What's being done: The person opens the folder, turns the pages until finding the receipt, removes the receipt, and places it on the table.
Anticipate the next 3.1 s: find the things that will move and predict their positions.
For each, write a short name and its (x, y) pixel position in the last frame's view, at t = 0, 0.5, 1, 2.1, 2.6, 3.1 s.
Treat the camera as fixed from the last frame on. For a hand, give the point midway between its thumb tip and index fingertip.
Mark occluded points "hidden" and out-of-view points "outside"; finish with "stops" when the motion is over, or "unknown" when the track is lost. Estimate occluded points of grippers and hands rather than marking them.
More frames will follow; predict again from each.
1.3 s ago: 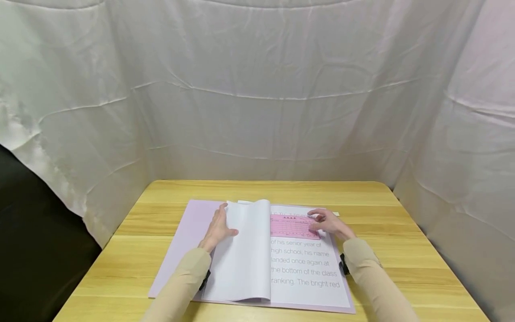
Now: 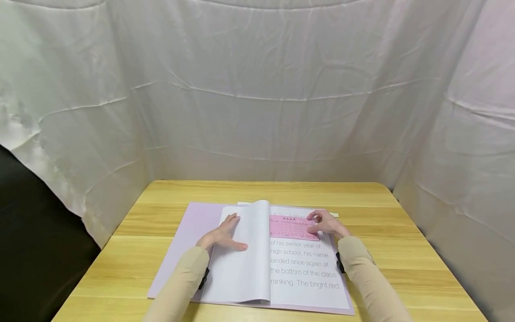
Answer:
pink paper receipt: (294, 227) (294, 227) (294, 227) (293, 226) (294, 226) (302, 217)
right hand: (309, 226) (309, 226) (307, 226) (311, 226) (312, 223) (321, 216)

